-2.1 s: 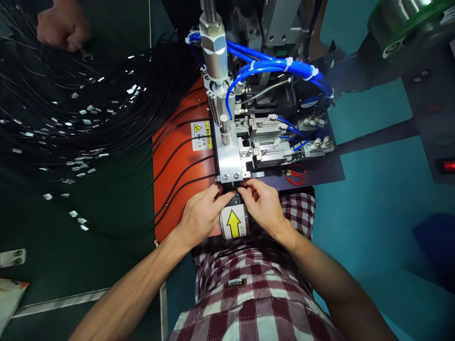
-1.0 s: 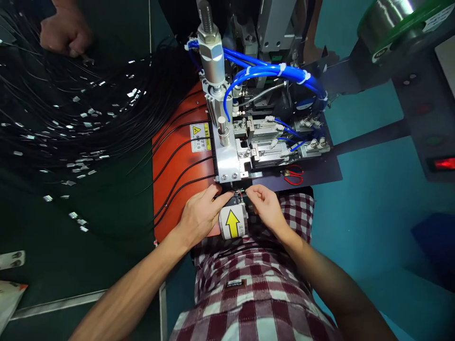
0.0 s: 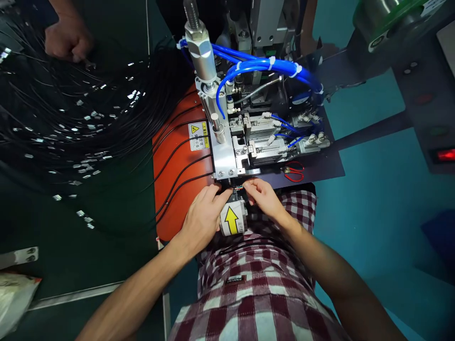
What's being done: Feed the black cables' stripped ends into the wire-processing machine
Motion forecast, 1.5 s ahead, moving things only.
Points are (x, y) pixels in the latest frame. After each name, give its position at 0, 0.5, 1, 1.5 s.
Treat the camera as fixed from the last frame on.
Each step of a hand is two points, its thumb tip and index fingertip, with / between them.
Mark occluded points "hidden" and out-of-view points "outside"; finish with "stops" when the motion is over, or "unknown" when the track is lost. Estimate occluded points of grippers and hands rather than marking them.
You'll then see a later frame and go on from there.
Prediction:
left hand: (221, 202)/(231, 191) (221, 201)/(232, 189) (222, 202)/(232, 189) (214, 214)/(209, 191)

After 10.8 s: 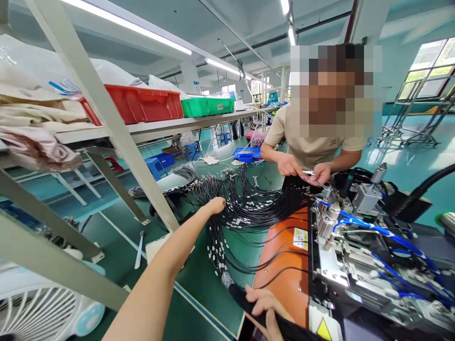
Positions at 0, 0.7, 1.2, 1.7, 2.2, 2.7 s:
bundle of black cables: hidden hidden (238, 297) (241, 312) (255, 289) (237, 314)

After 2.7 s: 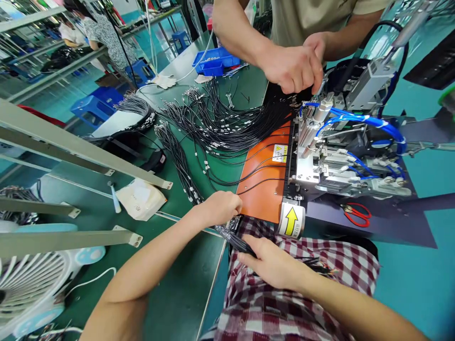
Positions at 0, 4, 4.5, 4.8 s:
bundle of black cables: (217, 224) (199, 192) (203, 199) (206, 190)
left hand: (236, 206)/(237, 212) (159, 105)/(165, 103) (224, 194)/(222, 200) (239, 204)/(244, 199)

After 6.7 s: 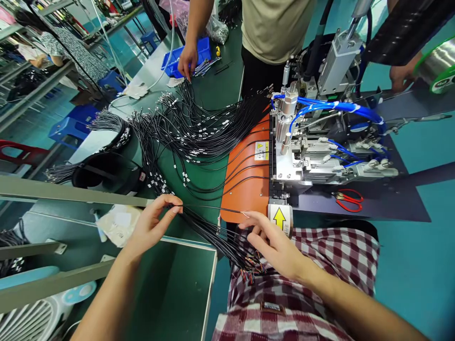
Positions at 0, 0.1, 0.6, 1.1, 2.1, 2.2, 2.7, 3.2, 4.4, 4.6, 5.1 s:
bundle of black cables: (186, 215) (186, 214) (186, 218) (183, 216) (183, 199) stops
left hand: (181, 208)/(182, 205) (190, 215)/(190, 217) (197, 210)/(193, 217) (192, 213)/(193, 217) (290, 214)/(292, 213) (290, 212)/(290, 214) (285, 214)/(287, 211) (282, 215)/(283, 210) (281, 214)/(281, 209) (284, 215)/(283, 210) (284, 208)/(280, 212)
right hand: (250, 233)/(243, 215) (249, 236)/(240, 216) (247, 252)/(237, 242) (243, 236)/(242, 243) (300, 213)/(295, 209) (302, 210)/(298, 210) (293, 209)/(292, 213) (292, 217)/(287, 207) (288, 215)/(286, 212) (287, 209)/(287, 215) (286, 213)/(288, 220)

